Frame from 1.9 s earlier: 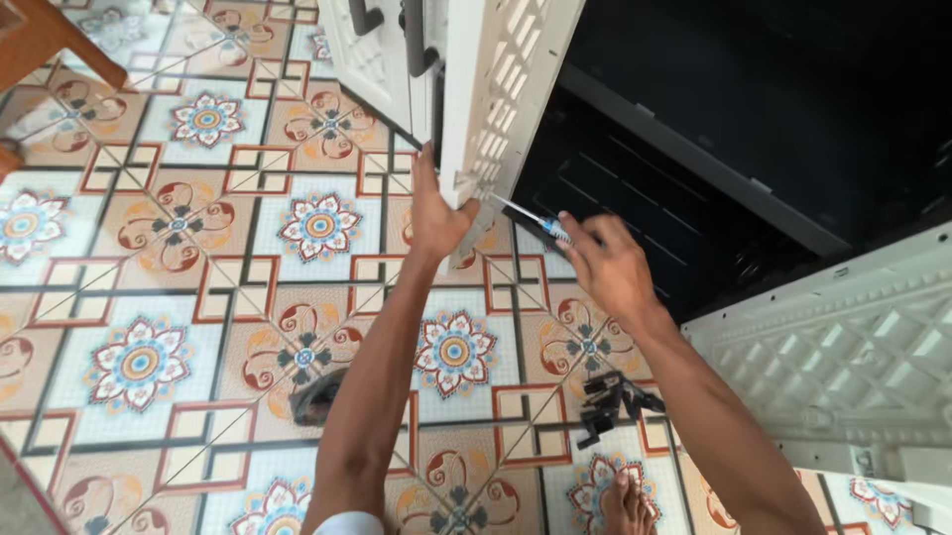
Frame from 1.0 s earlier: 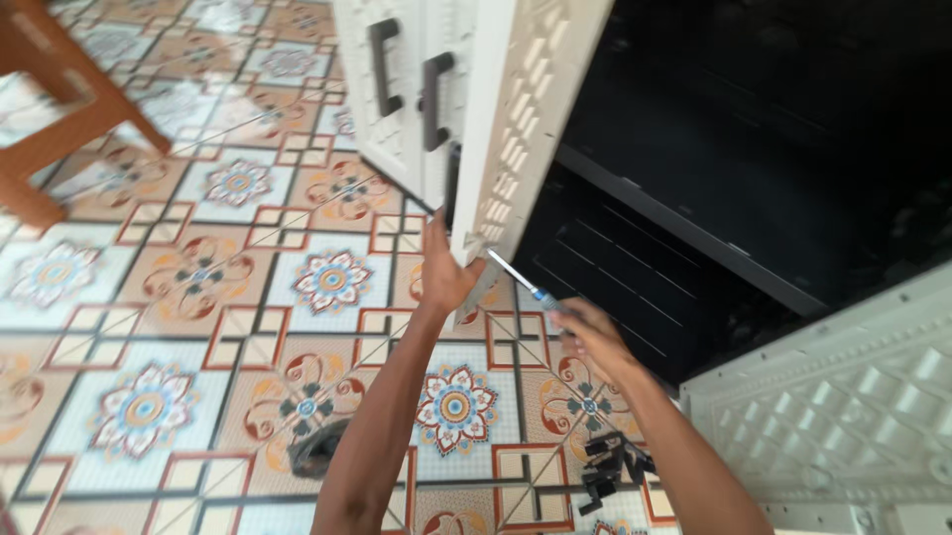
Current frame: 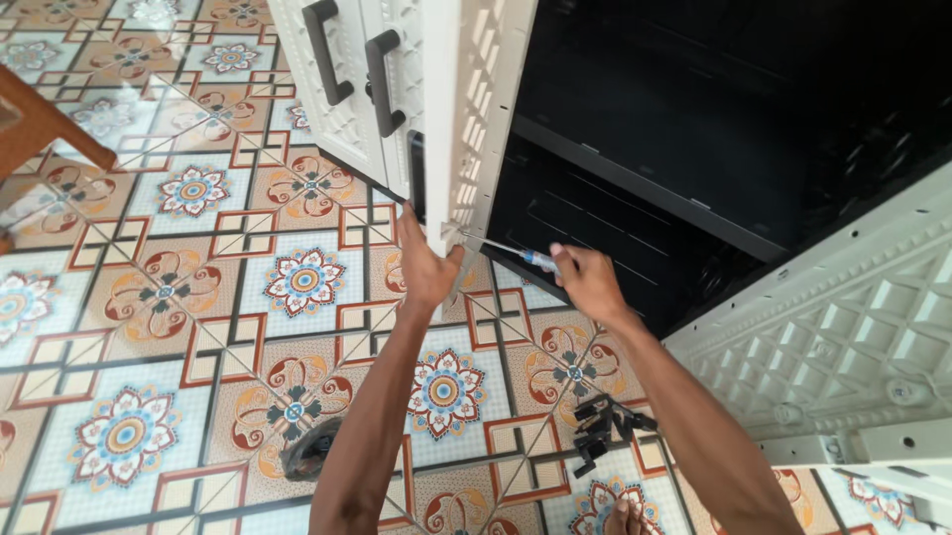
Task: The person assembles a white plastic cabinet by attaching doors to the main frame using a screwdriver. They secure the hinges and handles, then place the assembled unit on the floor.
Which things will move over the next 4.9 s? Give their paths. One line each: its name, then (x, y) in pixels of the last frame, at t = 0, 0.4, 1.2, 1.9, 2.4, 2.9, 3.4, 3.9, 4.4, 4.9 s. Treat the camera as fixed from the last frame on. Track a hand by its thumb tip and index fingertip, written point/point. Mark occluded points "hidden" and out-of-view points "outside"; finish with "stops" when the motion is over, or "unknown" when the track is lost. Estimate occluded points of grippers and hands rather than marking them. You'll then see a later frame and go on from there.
blue-handled screwdriver: (531, 257) (528, 263) (527, 275) (529, 264) (517, 276) (526, 265) (518, 267) (517, 265) stops
left hand: (455, 245)/(402, 200) (457, 244)/(406, 195) (455, 241)/(411, 192) (453, 243)/(409, 192) (458, 236)/(414, 186) (453, 236)/(412, 184) (452, 235)/(407, 184) (446, 236)/(405, 184) (455, 237)/(412, 184) (453, 234)/(413, 179)
right hand: (554, 250)/(549, 272) (554, 269)/(551, 273) (537, 293)/(529, 289) (547, 269)/(544, 282) (527, 281)/(525, 285) (529, 273)/(524, 279) (530, 264)/(528, 278) (523, 276)/(524, 267) (535, 274)/(536, 266) (534, 277)/(529, 250)

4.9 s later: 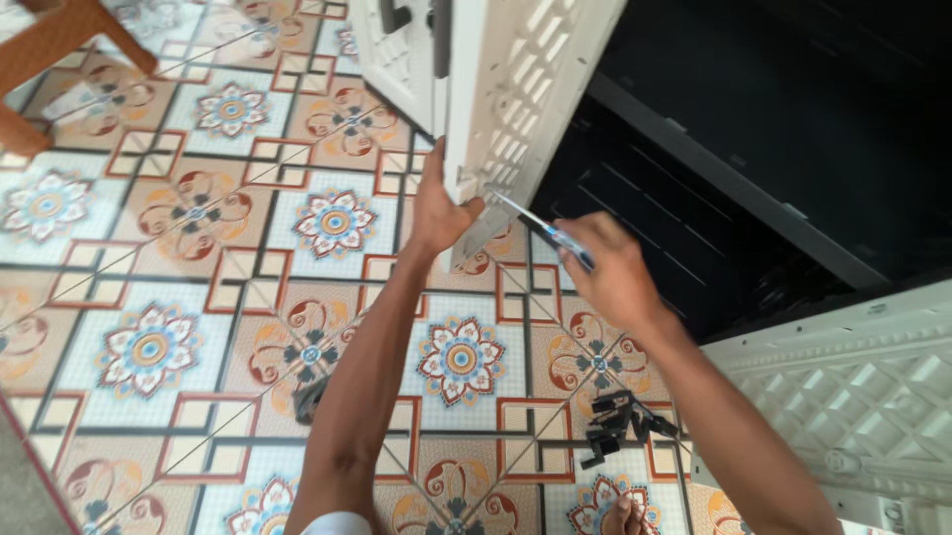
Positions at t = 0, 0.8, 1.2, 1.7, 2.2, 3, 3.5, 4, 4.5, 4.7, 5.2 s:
blue-handled screwdriver: (552, 232) (549, 228) (549, 237) (554, 229) (542, 235) (551, 239) (582, 258) (582, 271) (606, 264) (650, 299) outside
white cabinet door with dark handle and keyhole: (521, 97) (512, 97) (512, 97) (518, 94) (510, 104) (519, 104) (582, 113) (603, 122) (580, 114) (626, 126) (646, 141)
white cabinet door with dark handle: (848, 401) (848, 401) (848, 401) (848, 401) (848, 401) (848, 401) (848, 401) (848, 401) (848, 401) (848, 401) outside
left hand: (481, 196)/(446, 132) (477, 195)/(438, 132) (479, 203)/(437, 137) (477, 192)/(442, 127) (479, 192)/(444, 131) (477, 200)/(439, 140) (536, 234)/(498, 188) (539, 218)/(528, 197) (516, 201)/(502, 183) (548, 215)/(537, 192) (688, 260)/(664, 232)
right hand: (562, 250)/(561, 221) (573, 257)/(571, 234) (574, 251)/(560, 245) (561, 250)/(556, 245) (553, 245)/(557, 235) (567, 234)/(551, 257) (567, 266)/(565, 269) (550, 265)/(570, 262) (586, 264)/(591, 277) (617, 289)/(618, 309) outside

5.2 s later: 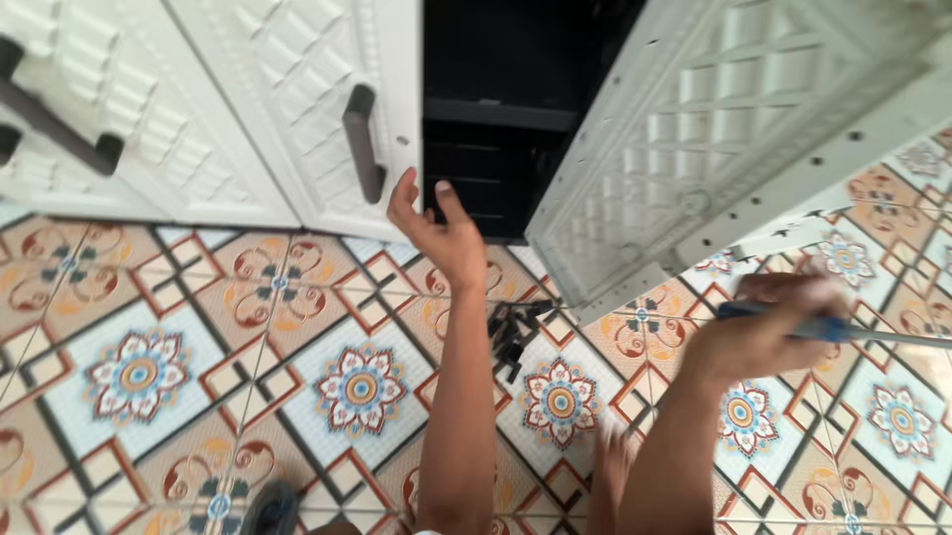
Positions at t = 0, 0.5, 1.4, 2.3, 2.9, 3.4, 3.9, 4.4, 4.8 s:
blue-handled screwdriver: (833, 330) (617, 242) (432, 96) (427, 123) (454, 148) (580, 212) (781, 147) (843, 193) (811, 248)
white cabinet door with dark handle and keyhole: (327, 97) (299, 80) (274, 47) (222, 28) (321, 296) stops
white cabinet door with dark handle: (699, 141) (501, 81) (466, 4) outside (409, 213) stops
left hand: (442, 179)/(409, 167) (411, 176)/(391, 140) (388, 83)/(372, 92) (286, 94)/(251, 68) (382, 144)/(348, 118) (560, 203)/(553, 200) (645, 181)/(639, 172) (694, 223)/(686, 219) (755, 231)/(716, 218)
right hand: (814, 277)/(782, 283) (588, 221)/(581, 207) (397, 91)/(424, 70) (394, 120)/(412, 133) (428, 144)/(435, 131) (562, 205)/(557, 209) (768, 146)/(756, 167) (813, 191)/(812, 203) (791, 239)/(788, 239)

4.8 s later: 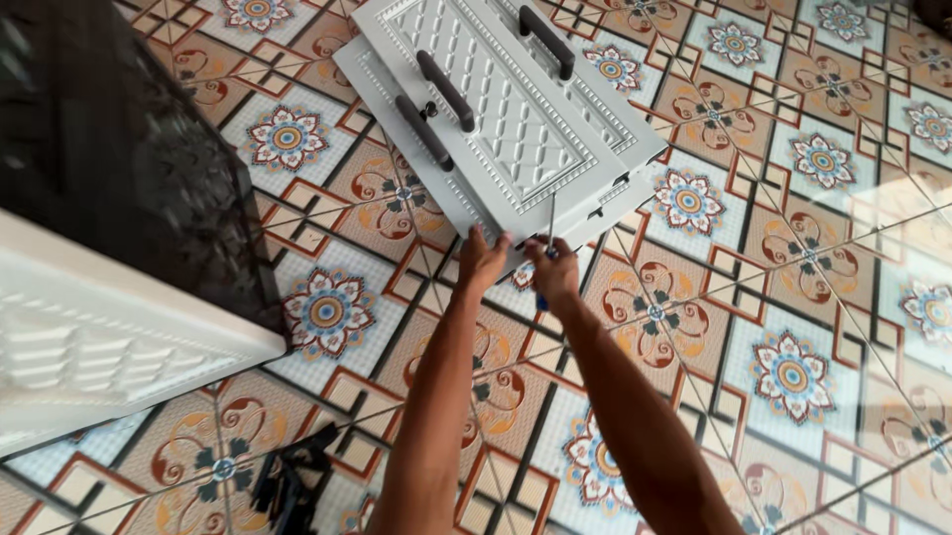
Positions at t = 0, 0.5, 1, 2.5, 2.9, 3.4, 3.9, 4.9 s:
blue-handled screwdriver: (549, 248) (563, 293) (576, 387) hidden hidden (461, 425) outside outside
small white door panel with handle and lock: (479, 101) (449, 167) (458, 248) (375, 369) (378, 420) (364, 400) (307, 317) (307, 317)
left hand: (508, 233)/(476, 222) (497, 272)/(476, 280) (468, 350)/(455, 316) (446, 517)/(420, 468) (469, 534)/(440, 478) (452, 493)/(415, 451) (193, 378)/(179, 361) outside
right hand: (528, 243)/(532, 240) (556, 272)/(543, 279) (558, 362)/(554, 373) (435, 447)/(427, 440) (445, 455)/(434, 451) (434, 426)/(446, 408) outside/(48, 429) outside

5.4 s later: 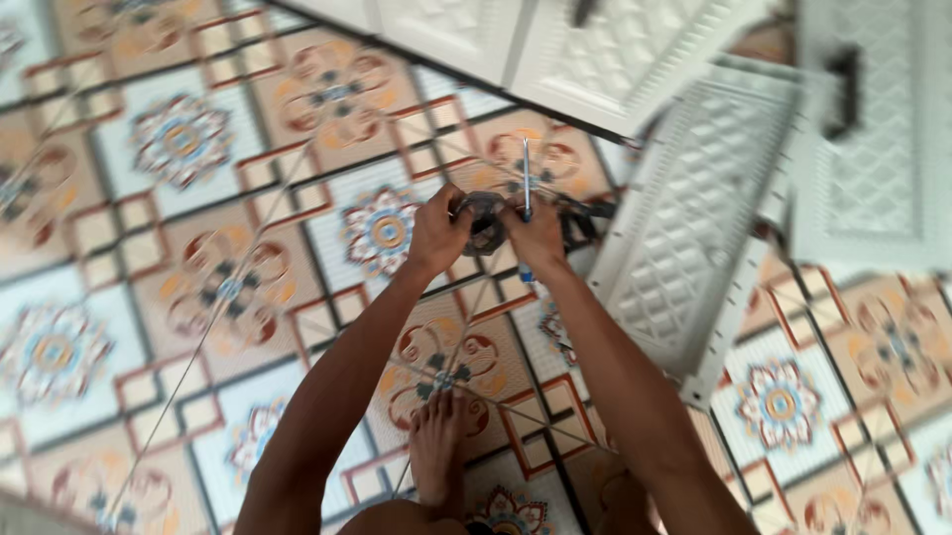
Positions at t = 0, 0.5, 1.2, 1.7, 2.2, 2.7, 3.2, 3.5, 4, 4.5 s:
blue-handled screwdriver: (527, 211) (748, 223) (672, 235) (608, 193) (626, 191) (633, 185) (629, 179) (628, 178) (610, 158) (597, 158)
small black plastic bag: (482, 221) (613, 214) (592, 211) (566, 183) (605, 188) (606, 207) (616, 186) (611, 177) (597, 173) (587, 165)
left hand: (469, 208)/(462, 203) (605, 216)/(594, 187) (601, 223)/(607, 213) (562, 198)/(560, 188) (603, 199)/(596, 185) (608, 203)/(600, 201) (598, 185)/(607, 175) (603, 179)/(614, 165) (592, 177)/(590, 159) (588, 178)/(585, 140)
right hand: (500, 209)/(506, 212) (717, 222)/(720, 227) (657, 232)/(649, 233) (589, 191)/(596, 191) (611, 199)/(621, 198) (621, 184)/(620, 200) (623, 183)/(632, 168) (621, 175)/(629, 165) (608, 159)/(615, 158) (598, 170)/(601, 154)

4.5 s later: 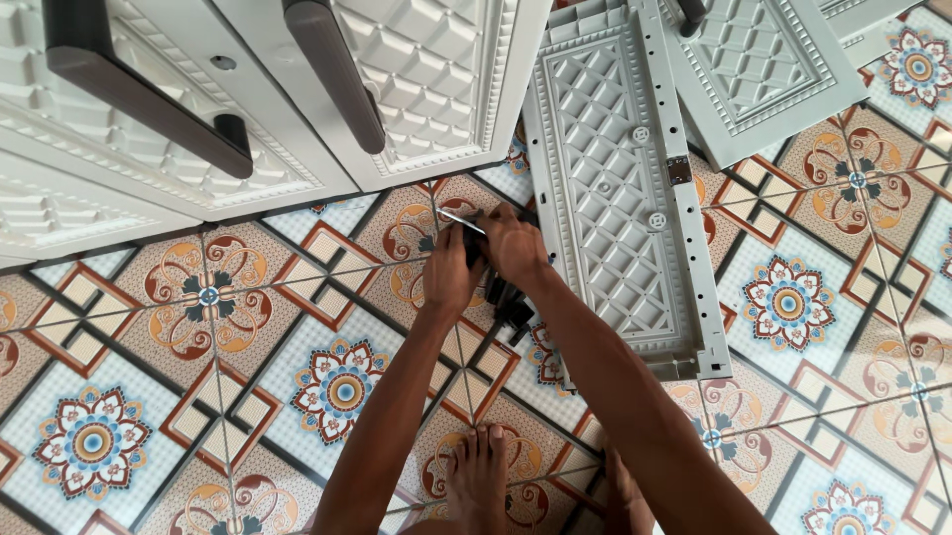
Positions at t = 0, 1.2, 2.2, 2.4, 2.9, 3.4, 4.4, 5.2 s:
blue-handled screwdriver: (480, 230) (756, 259) (750, 304) (763, 303) (771, 302) (773, 306) (798, 305) (812, 316)
small white door panel with handle and lock: (613, 193) (626, 199) (709, 236) (709, 236) (709, 236) (678, 242) (688, 244) (688, 244)
small black plastic bag: (474, 241) (517, 256) stops
left hand: (480, 259)/(458, 222) (602, 289)/(593, 240) (722, 292)/(720, 282) (706, 273)/(705, 267) (704, 269)/(702, 261) (709, 273)/(707, 263) (706, 274)/(709, 270) (713, 278)/(715, 272)
right hand: (487, 243)/(482, 223) (743, 251)/(735, 248) (732, 297)/(719, 294) (746, 296)/(737, 292) (761, 309)/(751, 284) (745, 318)/(770, 298) (808, 344)/(811, 296) (837, 343)/(825, 314)

